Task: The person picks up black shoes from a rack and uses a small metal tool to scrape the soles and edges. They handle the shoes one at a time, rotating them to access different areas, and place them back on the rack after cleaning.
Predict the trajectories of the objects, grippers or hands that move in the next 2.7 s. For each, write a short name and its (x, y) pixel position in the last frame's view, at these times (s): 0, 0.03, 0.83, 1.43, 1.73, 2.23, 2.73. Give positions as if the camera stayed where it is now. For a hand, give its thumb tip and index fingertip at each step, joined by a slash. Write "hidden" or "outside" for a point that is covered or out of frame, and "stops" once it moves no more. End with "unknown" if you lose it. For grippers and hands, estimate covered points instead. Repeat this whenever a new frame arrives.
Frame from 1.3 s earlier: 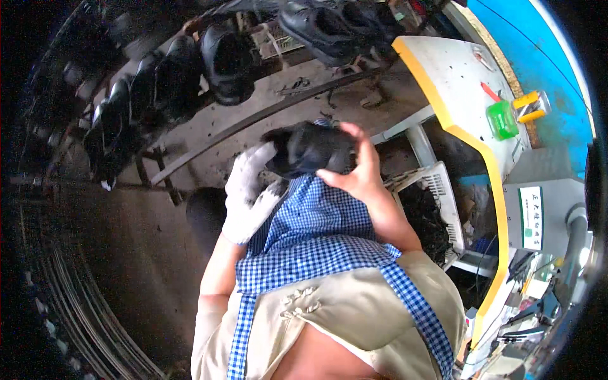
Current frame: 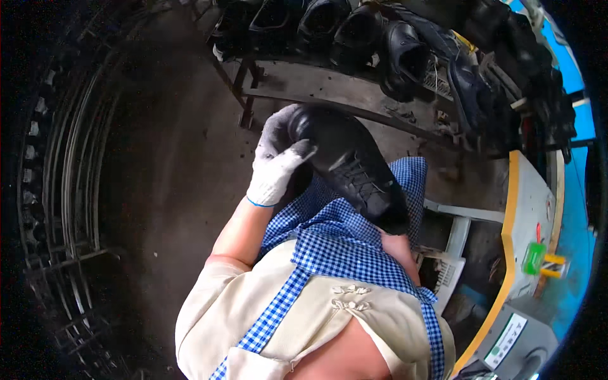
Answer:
black leather lace-up shoe: (350, 163) (349, 163) (375, 153) (478, 216) (493, 187) (510, 144) (511, 141)
left hand: (310, 145)/(295, 108) (314, 147)/(299, 109) (311, 110)/(307, 108) (315, 133)/(317, 125) (315, 140)/(318, 130) stops
right hand: (379, 226)/(383, 210) (376, 227)/(379, 211) (417, 188)/(413, 171) (458, 241)/(455, 241) (482, 202)/(480, 199) (505, 154)/(505, 156) (487, 141)/(494, 146)

